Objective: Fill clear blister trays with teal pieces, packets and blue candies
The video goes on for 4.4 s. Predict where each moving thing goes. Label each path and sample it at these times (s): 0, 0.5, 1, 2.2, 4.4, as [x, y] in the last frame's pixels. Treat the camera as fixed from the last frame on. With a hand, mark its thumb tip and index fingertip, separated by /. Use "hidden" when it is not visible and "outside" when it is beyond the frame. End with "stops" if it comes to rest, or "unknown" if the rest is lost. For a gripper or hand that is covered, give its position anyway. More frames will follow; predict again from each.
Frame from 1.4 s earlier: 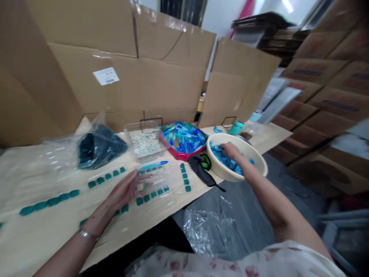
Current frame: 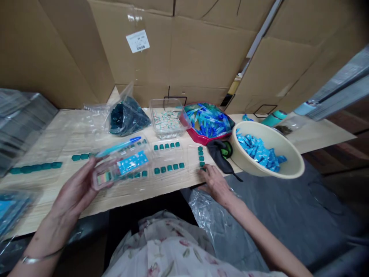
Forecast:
clear blister tray with blue pen: [158, 161] [144, 180] [164, 186] [94, 224] outside
clear blister lid with teal pieces: [201, 157] [212, 171] [179, 213] [83, 220] outside
light blue packet strip: [166, 163] [153, 180] [170, 187] [106, 220] outside
right hand: [200, 183]/[199, 173] [217, 182]/[213, 182] [183, 161]/[178, 160] [116, 188]/[121, 172] [167, 130]/[166, 131]

